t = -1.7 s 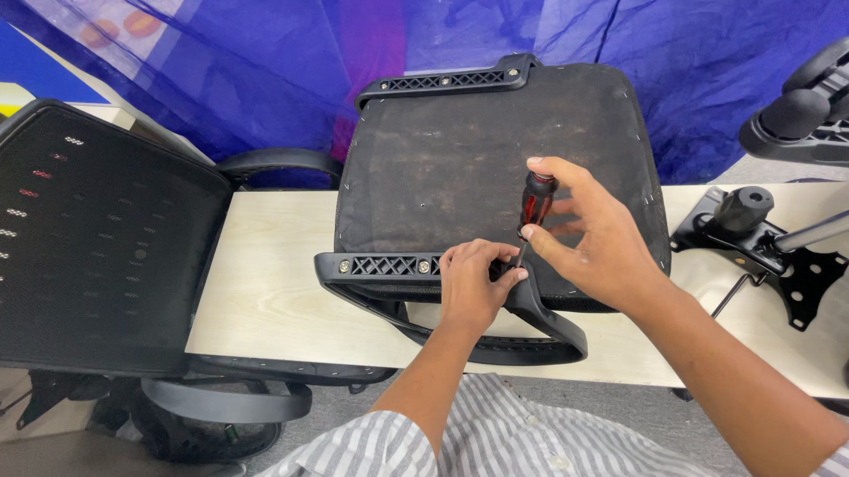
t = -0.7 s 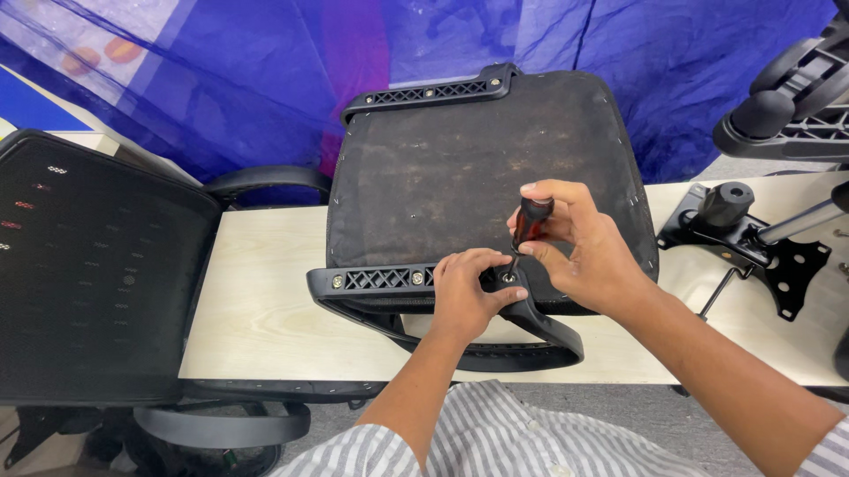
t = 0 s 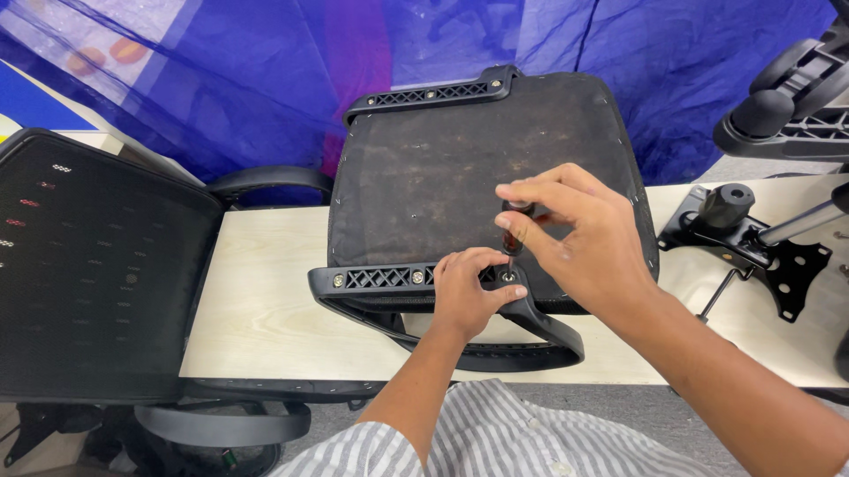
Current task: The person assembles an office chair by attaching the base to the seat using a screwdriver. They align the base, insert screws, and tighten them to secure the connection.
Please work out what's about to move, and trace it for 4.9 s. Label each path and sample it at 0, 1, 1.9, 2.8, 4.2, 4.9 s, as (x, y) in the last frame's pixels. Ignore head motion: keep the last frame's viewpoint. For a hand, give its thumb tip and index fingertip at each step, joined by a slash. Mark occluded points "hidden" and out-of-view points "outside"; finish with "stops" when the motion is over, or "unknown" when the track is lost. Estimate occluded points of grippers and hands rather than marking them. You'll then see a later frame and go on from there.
red and black screwdriver: (515, 233) (528, 234) (531, 229) (554, 220) (537, 218) (533, 216)
left hand: (524, 294)/(506, 264) (524, 296)/(510, 270) (516, 281)/(509, 270) (505, 223)/(506, 211) (546, 207)/(543, 174) (548, 213)/(531, 187)
right hand: (506, 221)/(504, 190) (549, 212)/(530, 184) (515, 240)/(518, 194) (527, 246)/(600, 174) (525, 252)/(553, 180) (536, 251)/(537, 178)

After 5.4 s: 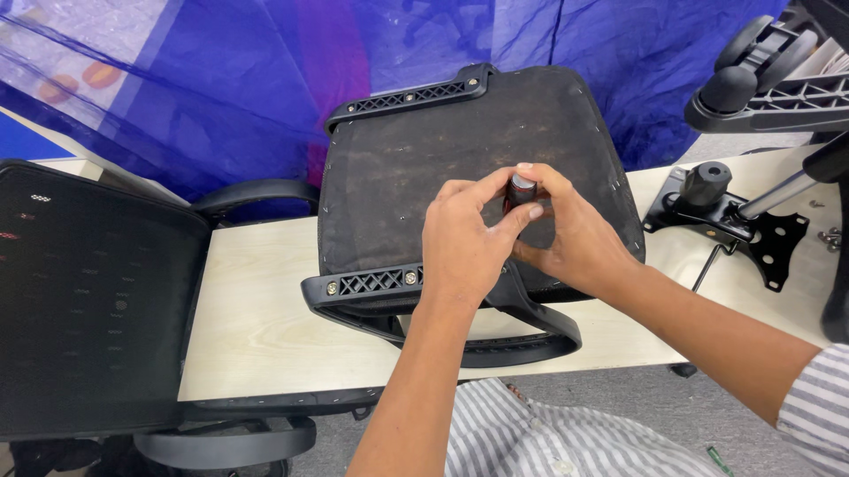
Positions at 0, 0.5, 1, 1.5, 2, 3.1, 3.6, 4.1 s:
red and black screwdriver: (519, 207) (516, 210) (505, 211) (517, 203) (510, 206) (501, 232) stops
left hand: (538, 214)/(514, 170) (537, 216)/(518, 182) (525, 216)/(502, 187) (523, 212)/(517, 162) (521, 215)/(506, 170) (476, 308)/(479, 251) stops
right hand: (509, 247)/(526, 166) (510, 256)/(533, 172) (510, 250)/(518, 173) (511, 233)/(532, 159) (503, 244)/(516, 161) (505, 226)/(517, 216) (515, 231)/(528, 222) (509, 226)/(512, 215)

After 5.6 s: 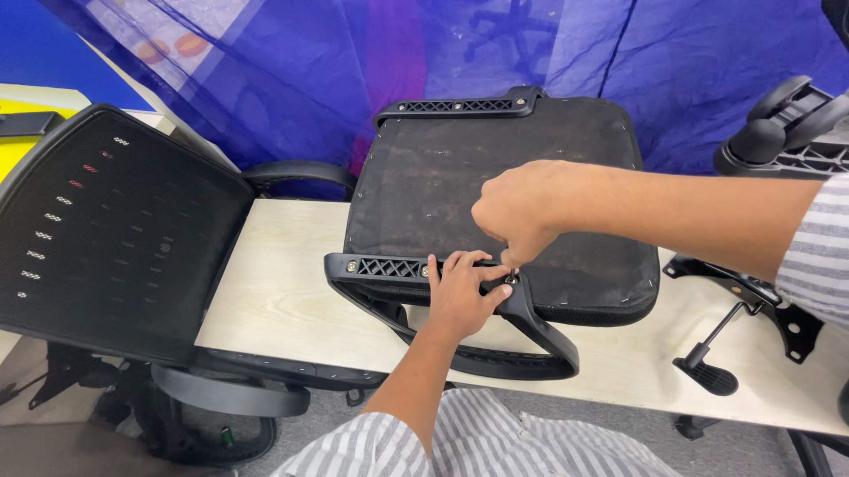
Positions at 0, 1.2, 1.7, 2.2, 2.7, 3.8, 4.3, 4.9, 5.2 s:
red and black screwdriver: (515, 256) (504, 245) (500, 251) (522, 240) (510, 251) (516, 236) (512, 242) (504, 239) (496, 248)
left hand: (508, 293)/(509, 273) (496, 296)/(504, 278) (493, 295)/(502, 278) (491, 296)/(502, 283) (491, 303)/(480, 281) (493, 296)/(485, 285) stops
right hand: (519, 258)/(527, 239) (518, 246)/(520, 233) (513, 246)/(519, 235) (513, 232)/(532, 237) (514, 251)/(538, 251) (519, 239)/(549, 234) (518, 240)/(546, 242) (515, 254)/(518, 233) (513, 239)/(506, 240)

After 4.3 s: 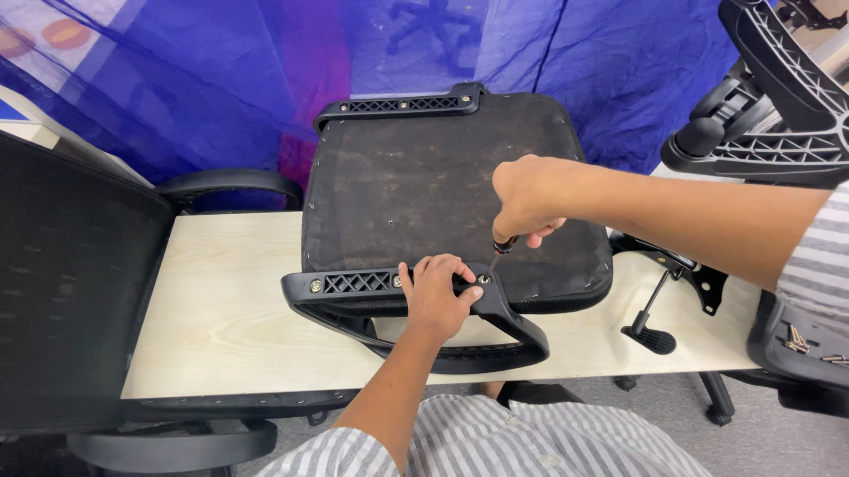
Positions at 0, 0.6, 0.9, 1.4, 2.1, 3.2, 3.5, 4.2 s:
red and black screwdriver: (504, 241) (496, 239) (490, 248) (499, 232) (495, 238) (491, 229) (500, 226) (514, 224)
right hand: (510, 239)/(536, 238) (509, 253)/(509, 231) (506, 238)/(499, 240) (495, 226)/(517, 224) (509, 243)/(499, 238) (489, 248)/(489, 217) (493, 234)/(483, 203) (512, 230)/(514, 178)

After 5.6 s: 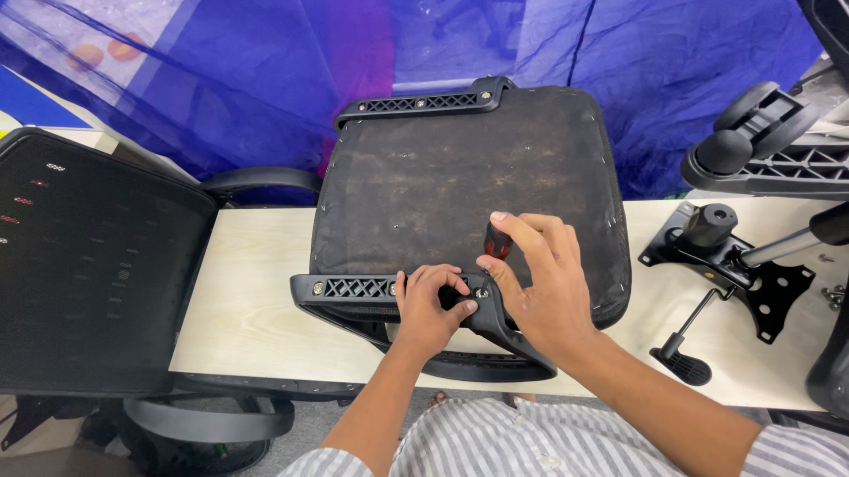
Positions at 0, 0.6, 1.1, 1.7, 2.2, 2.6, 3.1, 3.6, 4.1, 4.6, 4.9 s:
red and black screwdriver: (496, 245) (489, 243) (481, 251) (487, 227) (492, 248) (477, 248) (474, 252) (473, 263) (480, 258) (486, 247) (483, 260)
left hand: (474, 308)/(462, 297) (487, 307)/(475, 296) (486, 304)/(473, 295) (484, 302)/(474, 293) (484, 305)/(462, 284) (473, 299)/(455, 266) (426, 308)/(451, 261) stops
right hand: (482, 264)/(498, 215) (468, 247)/(492, 215) (471, 263)/(481, 227) (474, 232)/(500, 228) (503, 265)/(524, 265) (497, 255)/(508, 251) (470, 251)/(491, 245) (485, 261)/(501, 253) (496, 251)/(476, 259) (478, 242)/(495, 242) (490, 260)/(516, 257)

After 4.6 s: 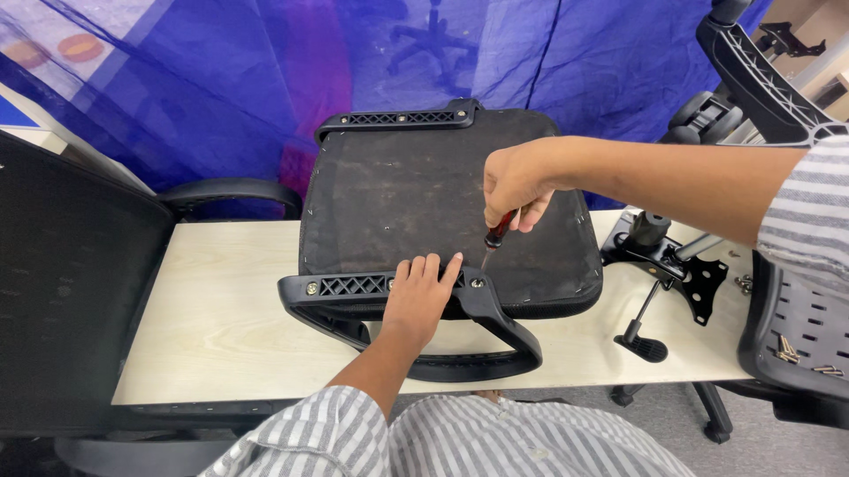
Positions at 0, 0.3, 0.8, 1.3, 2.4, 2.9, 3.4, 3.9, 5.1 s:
red and black screwdriver: (497, 231) (495, 242) (488, 239) (487, 249) (489, 237) (487, 241) (493, 234) (497, 236) (487, 241)
left hand: (427, 296)/(457, 252) (426, 296)/(456, 253) (424, 293)/(455, 252) (426, 292)/(455, 251) (428, 290)/(458, 251) (426, 288)/(456, 249) (425, 297)/(456, 251) (414, 282)/(410, 317) (451, 264)/(427, 317)
right hand: (492, 225)/(504, 226) (502, 241)/(526, 238) (501, 248)/(498, 239) (503, 249)/(503, 238) (492, 237)/(516, 229) (500, 237)/(479, 246) (477, 229)/(501, 223) (495, 230)/(512, 231) (505, 244)/(513, 234)

